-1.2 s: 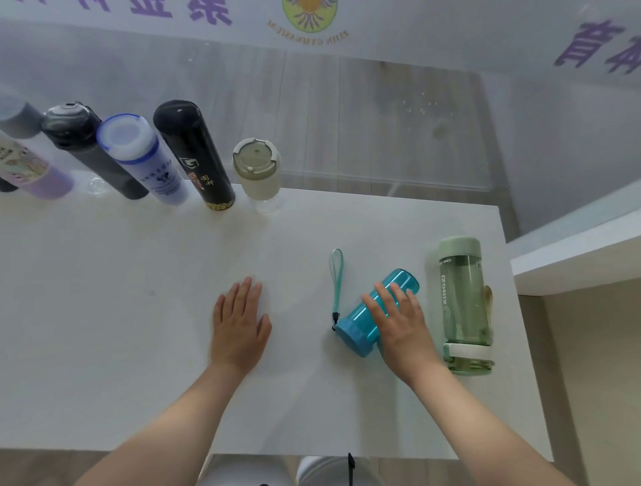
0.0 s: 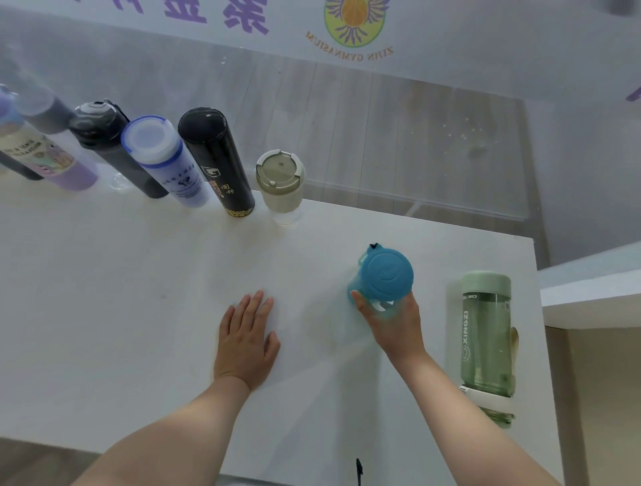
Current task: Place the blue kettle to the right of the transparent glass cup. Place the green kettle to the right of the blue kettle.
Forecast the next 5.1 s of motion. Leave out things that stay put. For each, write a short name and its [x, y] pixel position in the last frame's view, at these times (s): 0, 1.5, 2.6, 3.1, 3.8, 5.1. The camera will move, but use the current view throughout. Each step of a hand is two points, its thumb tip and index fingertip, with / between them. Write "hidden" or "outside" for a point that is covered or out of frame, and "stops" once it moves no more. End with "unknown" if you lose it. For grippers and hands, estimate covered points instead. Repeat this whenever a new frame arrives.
blue bottle with strap: [383, 289] [339, 199] stops
translucent green bottle: [487, 347] [487, 347] [480, 343] [496, 375] [467, 336] [414, 221]
left hand: [269, 334]/[267, 303] [269, 335]/[267, 302] [379, 375]/[393, 345] [472, 385]/[513, 340] [458, 377]/[452, 318] [325, 353]/[312, 281]
right hand: [352, 293]/[377, 268] [369, 285]/[385, 254] [458, 397]/[511, 375] [518, 438]/[556, 404] [449, 359]/[506, 327] [394, 229]/[431, 208]

